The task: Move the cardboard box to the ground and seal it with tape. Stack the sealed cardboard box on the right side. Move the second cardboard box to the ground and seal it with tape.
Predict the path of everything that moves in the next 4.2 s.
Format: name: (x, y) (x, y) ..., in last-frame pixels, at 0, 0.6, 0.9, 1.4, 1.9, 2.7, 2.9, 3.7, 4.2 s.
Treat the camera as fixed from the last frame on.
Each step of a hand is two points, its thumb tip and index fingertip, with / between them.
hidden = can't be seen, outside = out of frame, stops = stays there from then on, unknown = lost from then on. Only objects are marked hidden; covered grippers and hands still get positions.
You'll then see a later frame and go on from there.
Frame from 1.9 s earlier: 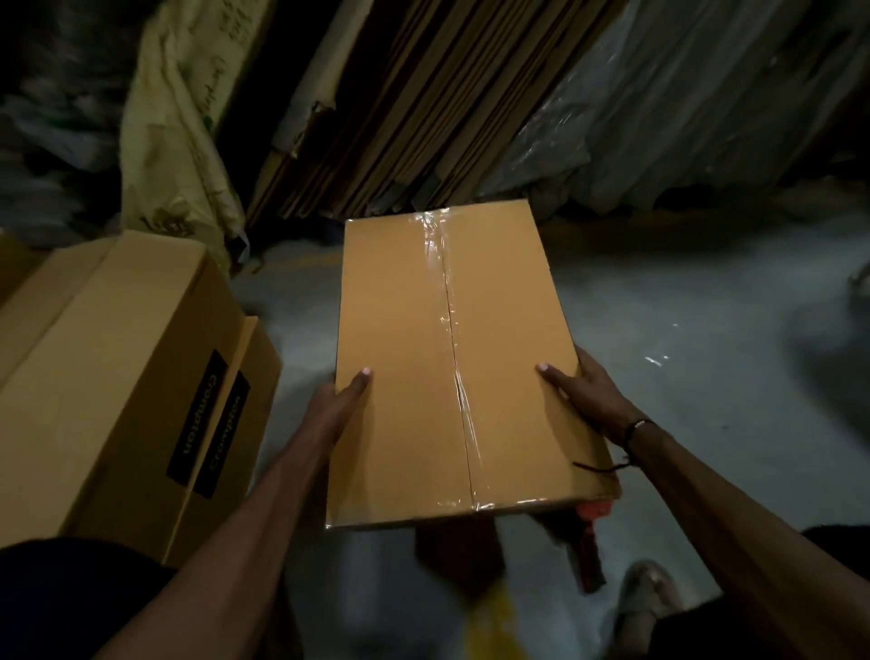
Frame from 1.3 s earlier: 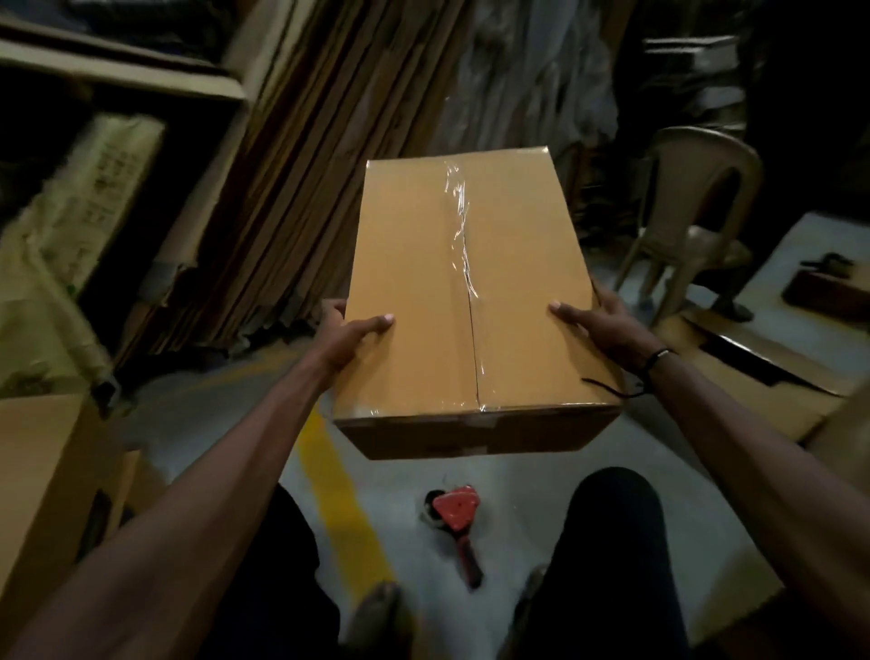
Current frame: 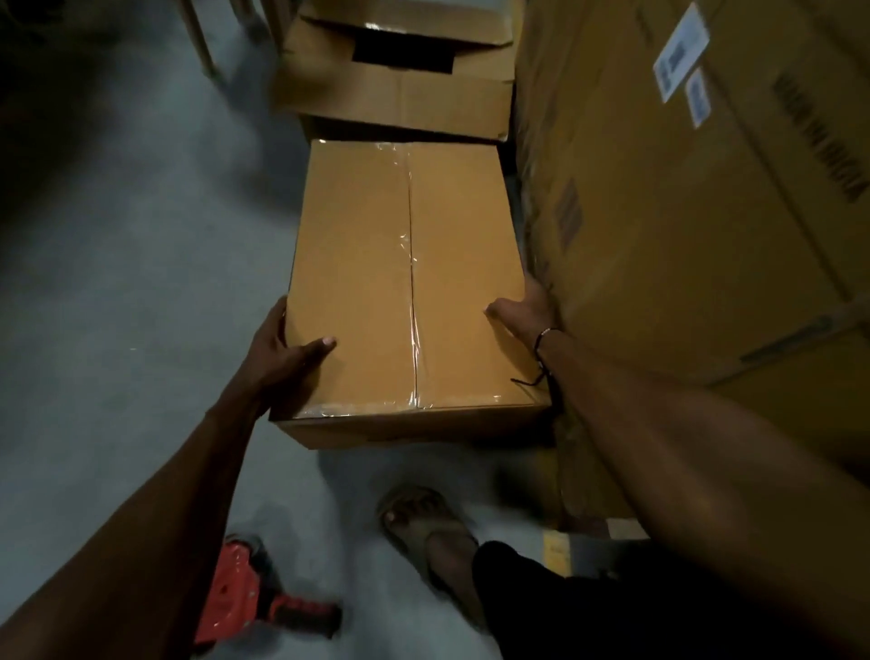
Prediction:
wide taped cardboard box: (411, 286) (422, 278) (424, 278) (427, 278) (403, 297) stops
left hand: (337, 339)/(309, 298) (355, 340)/(317, 308) (355, 335)/(314, 312) (366, 355)/(338, 331) (292, 403)/(276, 378) unknown
right hand: (483, 306)/(510, 278) (435, 314)/(466, 279) (416, 343)/(452, 292) (421, 423)/(432, 350) (405, 433)/(400, 387) unknown

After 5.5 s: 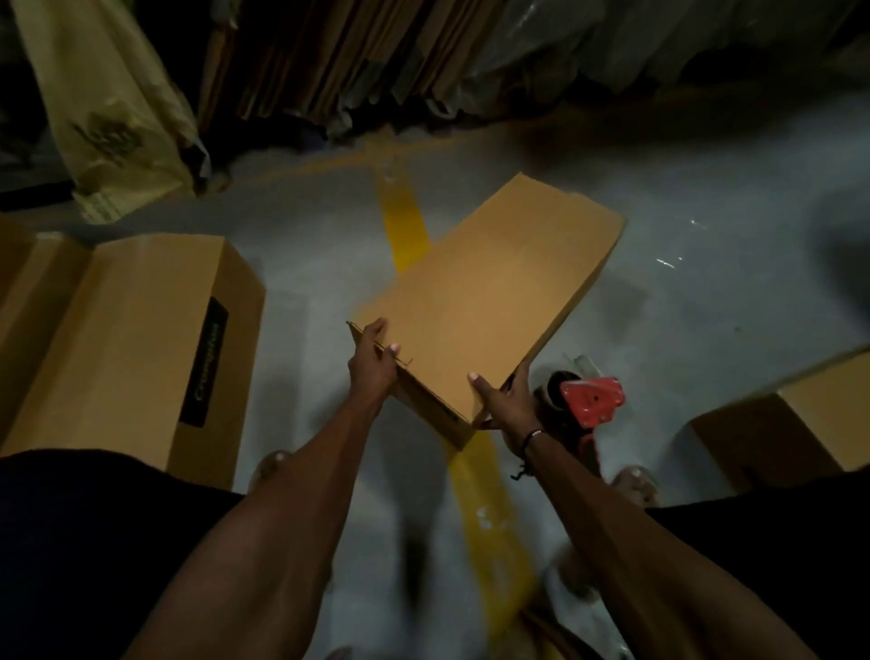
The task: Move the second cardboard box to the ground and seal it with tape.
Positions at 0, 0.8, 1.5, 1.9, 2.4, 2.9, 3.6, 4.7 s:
long brown cardboard box: (489, 299) (480, 302) (492, 316) (489, 310) (479, 311) (460, 367) (491, 367) (491, 367)
red handheld tape dispenser: (582, 404) (582, 404) (587, 404) (588, 403) (625, 396) (701, 325) (475, 269) (395, 308)
left hand: (395, 347)/(386, 322) (459, 392)/(385, 339) (448, 373)/(396, 315) (525, 379)/(504, 293) (513, 384)/(507, 306) (456, 439)/(486, 360) (417, 309)/(443, 326) (340, 349)/(339, 347)
right hand: (467, 370)/(526, 352) (508, 345)/(529, 340) (598, 394)/(595, 416) (594, 395)/(585, 424) (651, 402)/(621, 433) (765, 348)/(728, 367) (542, 249)/(471, 316) (440, 277)/(414, 351)

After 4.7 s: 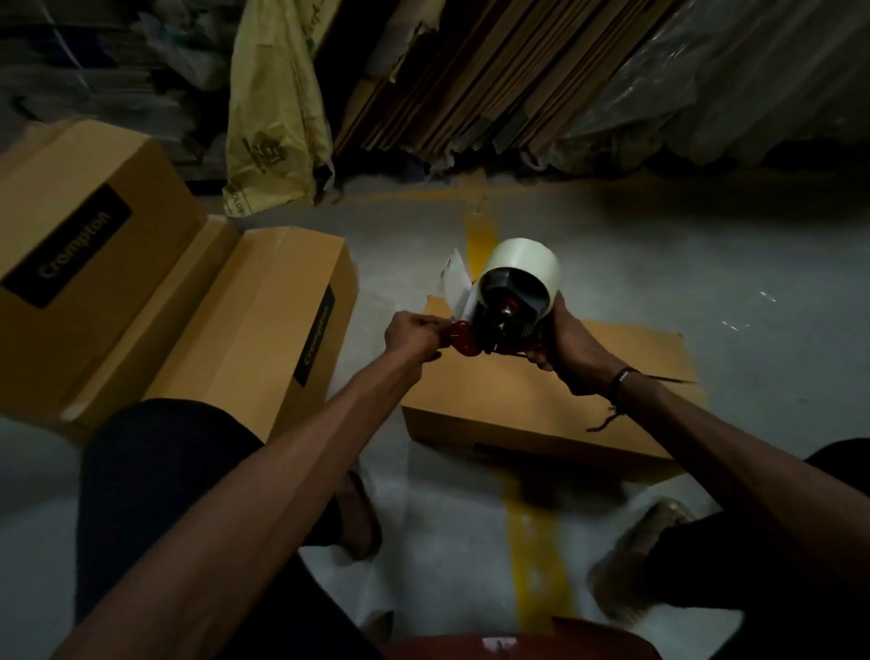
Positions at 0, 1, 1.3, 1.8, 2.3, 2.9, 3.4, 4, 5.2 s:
long brown cardboard box: (557, 392) (557, 392) (557, 392) (557, 392) (557, 392) (546, 382) (536, 384) (531, 383) (478, 340)
red handheld tape dispenser: (503, 306) (487, 332) (486, 335) (486, 335) (478, 333) (580, 359) (579, 355) (670, 370) (588, 339)
left hand: (451, 332)/(453, 330) (406, 330)/(403, 338) (404, 338)/(402, 345) (412, 363)/(390, 361) (427, 343)/(423, 351) (432, 341)/(410, 340) (580, 410)/(547, 370) (578, 410)/(543, 368) (588, 393)/(570, 340)
right hand: (555, 283)/(517, 341) (527, 317)/(530, 340) (524, 319)/(528, 336) (522, 321)/(526, 341) (513, 316)/(520, 346) (612, 346)/(621, 360) (612, 336)/(622, 371) (695, 369)/(714, 359) (625, 327)/(627, 319)

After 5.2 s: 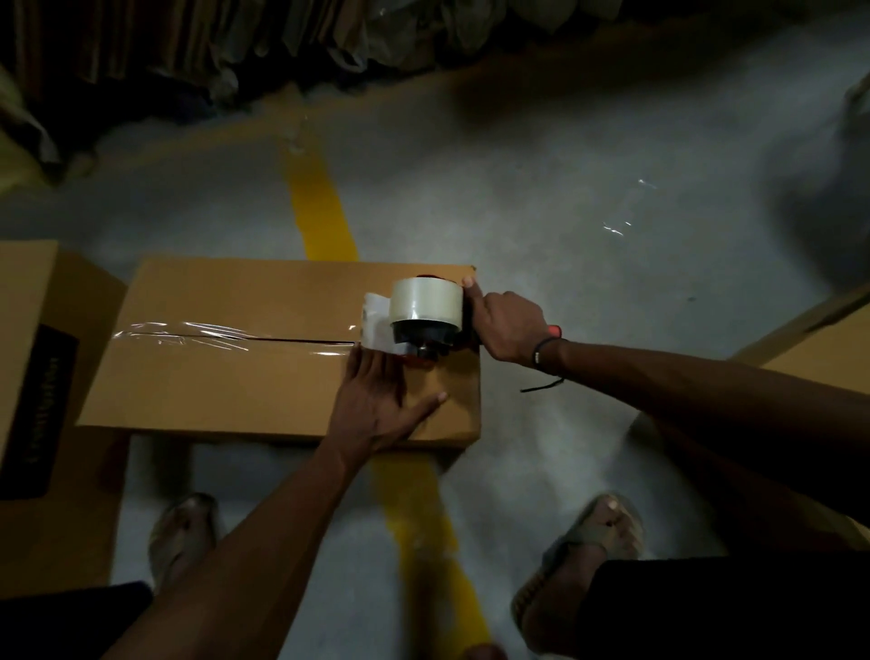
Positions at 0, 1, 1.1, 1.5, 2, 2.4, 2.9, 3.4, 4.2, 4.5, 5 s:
red handheld tape dispenser: (423, 320) (514, 333) (514, 332) (511, 331) (519, 331) (540, 306) (553, 357) (541, 370) (537, 377) stops
left hand: (440, 393)/(403, 324) (525, 289)/(458, 329) (541, 286)/(453, 320) (533, 280)/(465, 310) (528, 281)/(472, 313) (488, 321)/(470, 319) (477, 385)/(454, 337) (477, 387)/(454, 339) (389, 378)/(369, 332) (381, 386)/(378, 338) (310, 407)/(297, 349)
right hand: (470, 289)/(477, 270) (539, 298)/(544, 293) (542, 297)/(545, 298) (533, 291)/(559, 334) (540, 290)/(566, 333) (574, 293)/(587, 311) (546, 393)/(559, 400) (540, 403)/(569, 394) (436, 328)/(456, 298) (383, 368)/(399, 328) (375, 378)/(400, 329)

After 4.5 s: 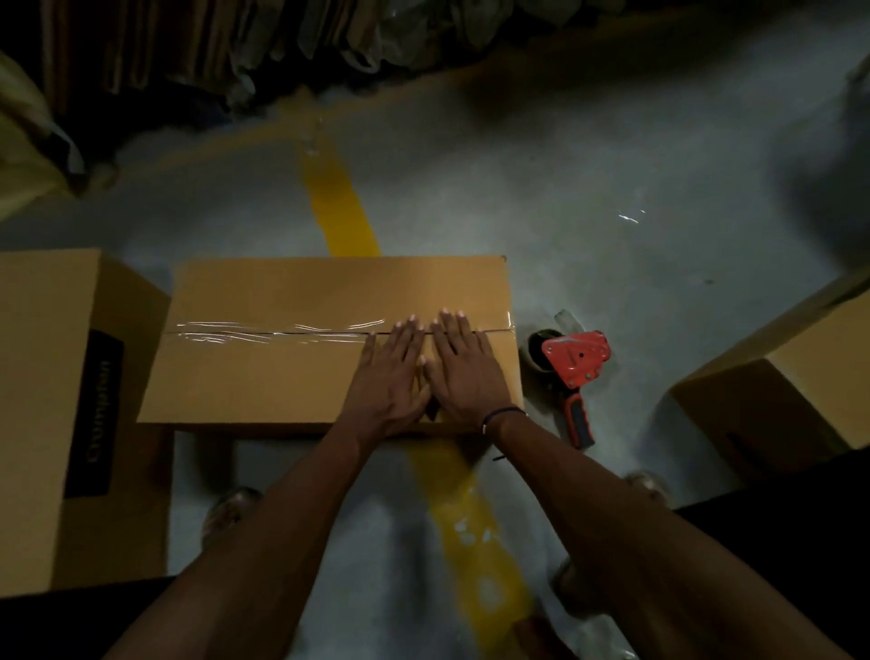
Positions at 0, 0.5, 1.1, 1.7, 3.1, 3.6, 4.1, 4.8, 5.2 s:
long brown cardboard box: (336, 340) (342, 343) (355, 340) (363, 342) (404, 344) (385, 347) (369, 351) (347, 383) (344, 369)
left hand: (426, 374)/(418, 329) (361, 396)/(343, 342) (266, 385)/(251, 333) (269, 330)/(151, 342) (217, 335)/(205, 342) (306, 354)/(266, 328) (461, 404)/(405, 337) (395, 486)/(342, 446) (432, 471)/(357, 439)
right hand: (427, 356)/(439, 319) (420, 367)/(440, 319) (332, 403)/(359, 326) (261, 412)/(285, 326) (326, 385)/(322, 327) (429, 371)/(438, 322) (489, 365)/(518, 321) (485, 400)/(515, 376) (492, 344)/(498, 307)

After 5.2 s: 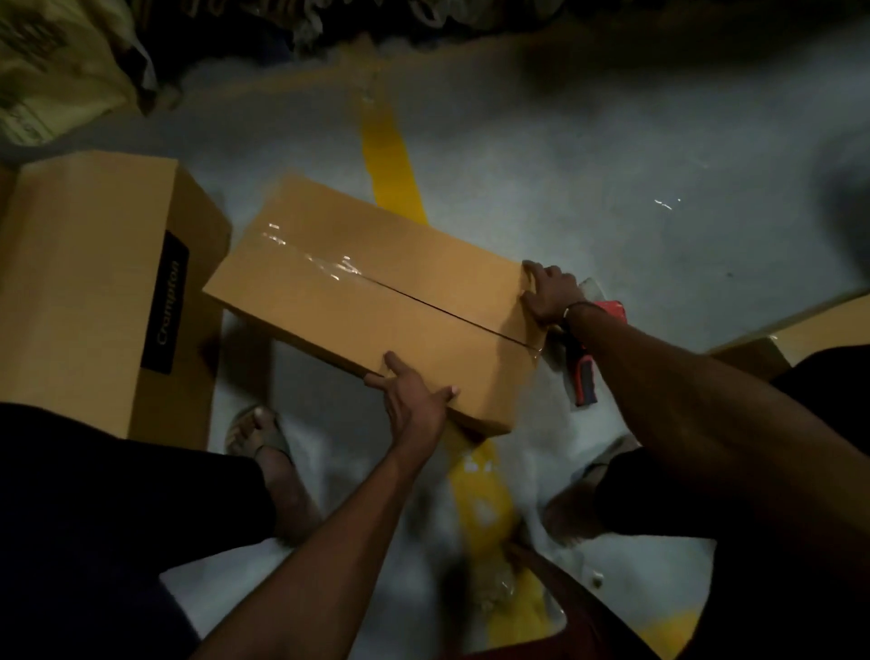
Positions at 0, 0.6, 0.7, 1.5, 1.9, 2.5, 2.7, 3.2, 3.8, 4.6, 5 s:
long brown cardboard box: (383, 299) (433, 251) (431, 251) (440, 242) (443, 244) (435, 239) (433, 241) (440, 259) stops
red handheld tape dispenser: (595, 333) (595, 333) (595, 333) (595, 333) (595, 333) (587, 323) (587, 321) (608, 242) (483, 240) (462, 255) (429, 299)
left hand: (456, 391)/(393, 356) (399, 326)/(371, 294) (394, 323)/(368, 291) (446, 357)/(404, 295) (454, 374)/(417, 296) (524, 338)/(518, 317) (524, 338)/(518, 318) (515, 299)/(502, 290) (377, 286)/(405, 325) (364, 317)/(390, 318) (349, 337)/(349, 352)
right hand: (521, 294)/(531, 263) (502, 343)/(524, 307) (500, 343)/(523, 306) (499, 340)/(523, 301) (500, 346)/(524, 303) (605, 328)/(593, 361) (597, 324)/(583, 357) (674, 250)/(614, 303) (582, 229)/(487, 297) (523, 246)/(473, 332) (481, 278)/(483, 363)

